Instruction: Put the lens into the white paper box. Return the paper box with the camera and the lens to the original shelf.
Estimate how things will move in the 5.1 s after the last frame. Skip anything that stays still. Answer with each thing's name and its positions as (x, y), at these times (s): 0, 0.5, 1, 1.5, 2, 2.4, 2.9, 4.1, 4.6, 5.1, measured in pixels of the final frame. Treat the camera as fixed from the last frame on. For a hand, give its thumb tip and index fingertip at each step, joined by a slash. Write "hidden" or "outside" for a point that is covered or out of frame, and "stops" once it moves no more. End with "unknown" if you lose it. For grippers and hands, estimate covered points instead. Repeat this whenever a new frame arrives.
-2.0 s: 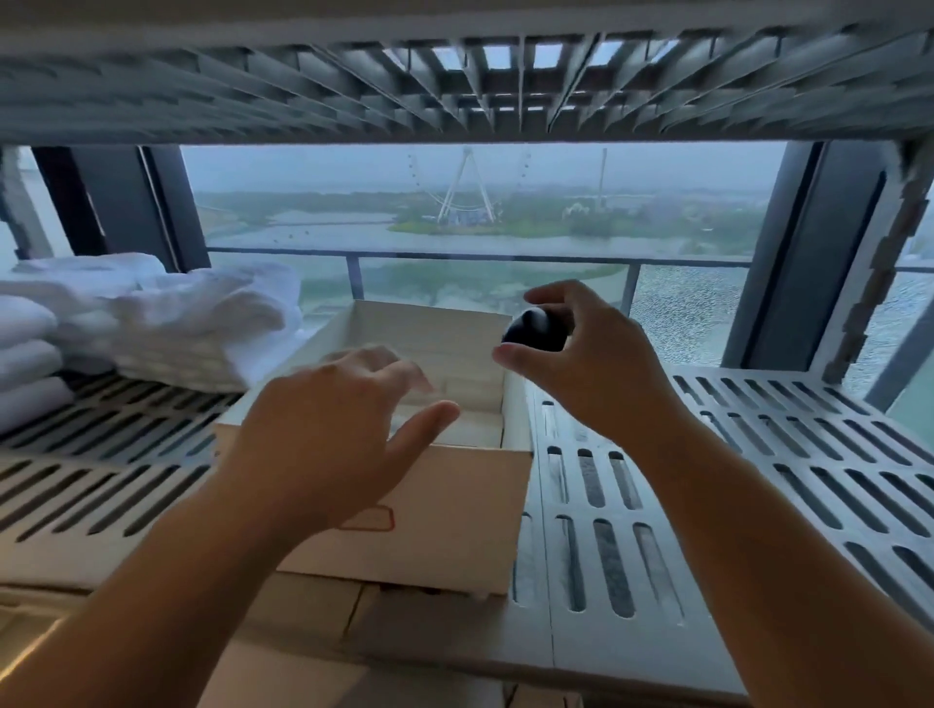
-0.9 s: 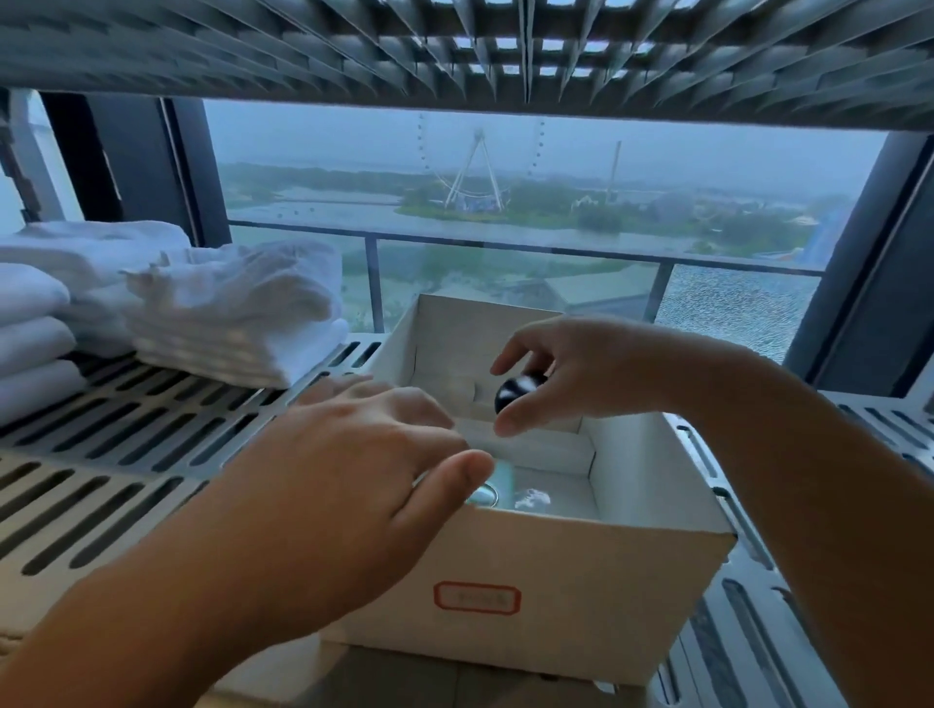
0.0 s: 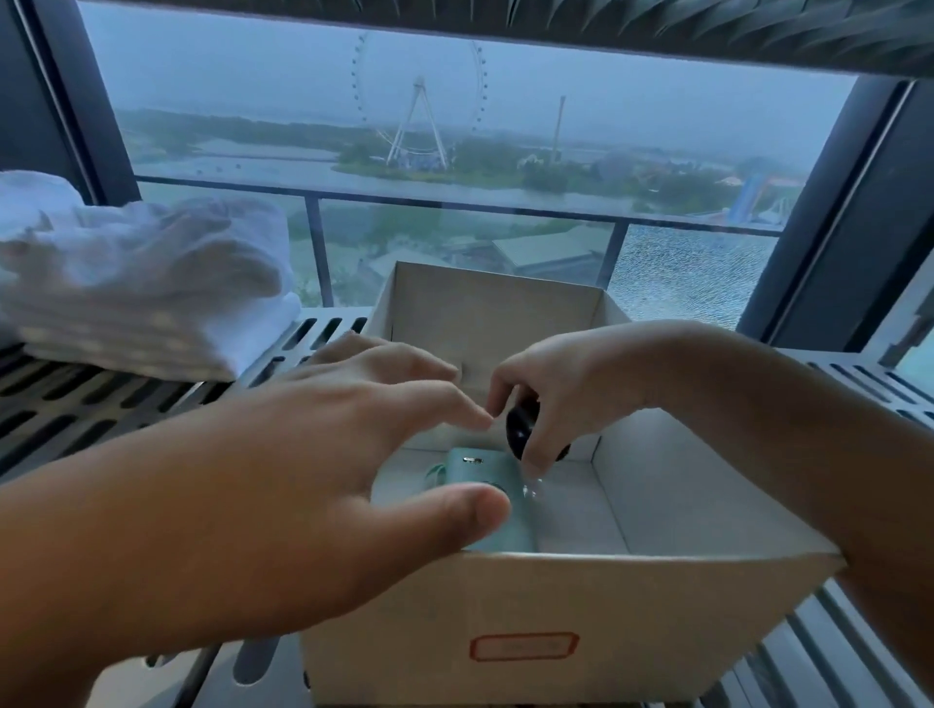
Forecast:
white paper box with red label: (540, 511) (540, 511) (540, 511) (540, 511) (540, 511) (540, 511) (540, 511) (532, 503) (529, 496) (510, 542)
small black lens: (533, 431) (570, 478) (567, 493) (592, 521) (591, 538) (591, 538) hidden hidden hidden hidden
left hand: (513, 506)/(547, 408) (568, 456)/(573, 394) (551, 491)/(567, 406) (524, 503)/(545, 419) (534, 529)/(543, 412) (510, 479)/(509, 406) (510, 517)/(488, 397) (490, 623)/(343, 451) (491, 632)/(341, 469) outside/(206, 533)
right hand: (521, 480)/(487, 418) (550, 514)/(537, 467) (538, 534)/(542, 492) (538, 519)/(542, 479) (502, 404)/(505, 384) (581, 320)/(572, 304) (715, 362)/(698, 309) (654, 586)/(694, 475) (641, 619)/(702, 490) outside/(748, 526)

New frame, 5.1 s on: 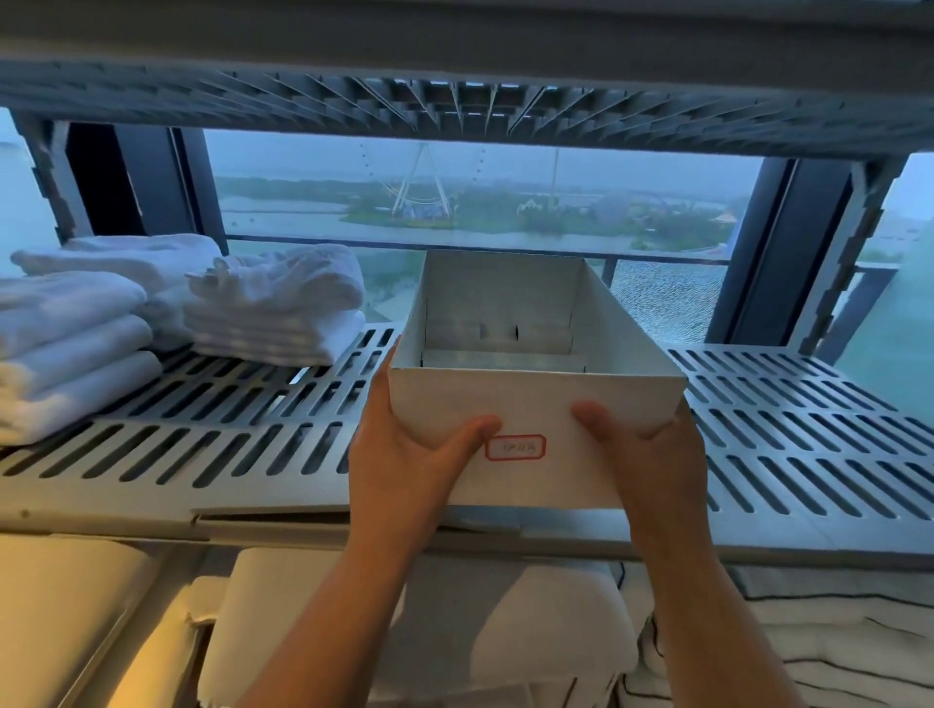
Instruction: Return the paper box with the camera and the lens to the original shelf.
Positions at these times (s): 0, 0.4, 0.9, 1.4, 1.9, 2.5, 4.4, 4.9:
white paper box with red label: (522, 382) (509, 392) (375, 567) hidden hidden hidden hidden hidden
left hand: (498, 421)/(416, 356) (494, 450)/(380, 371) outside unknown
right hand: (574, 406)/(624, 372) (582, 420)/(612, 372) (503, 574)/(513, 419) unknown

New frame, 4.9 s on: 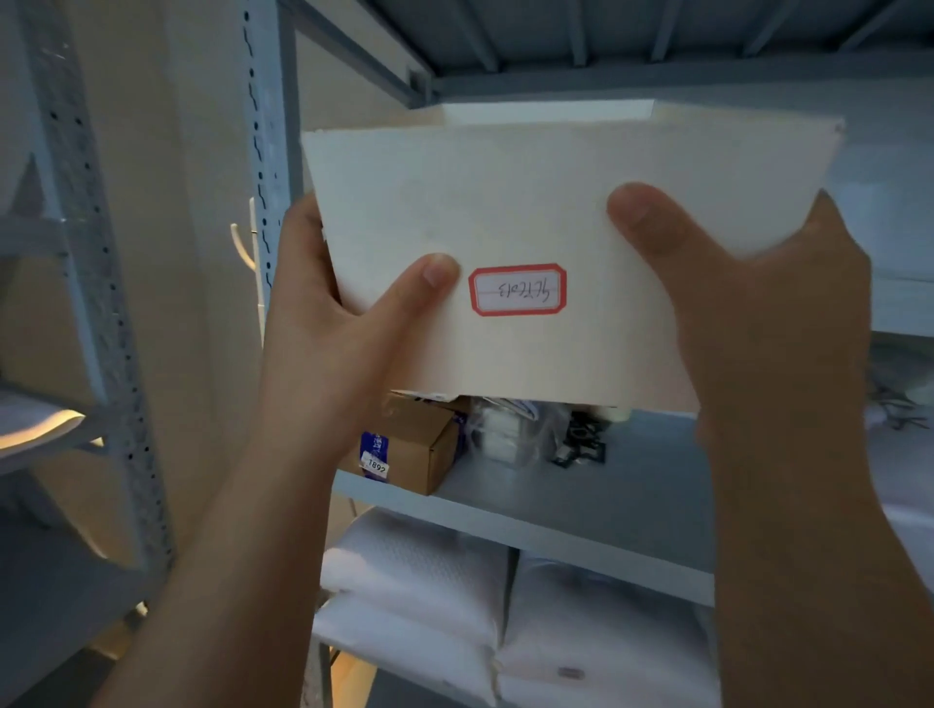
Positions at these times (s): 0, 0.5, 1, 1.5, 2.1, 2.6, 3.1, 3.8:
white paper box with red label: (555, 260) (485, 197) (431, 192) (407, 190) (400, 193) (394, 197) (393, 196) (380, 195)
left hand: (437, 245)/(359, 188) (417, 182)/(368, 148) (381, 178)/(355, 158) (364, 178)/(345, 162) (367, 185)/(334, 141) (388, 201)/(371, 155) (390, 207)/(377, 159) (393, 221)/(392, 200)

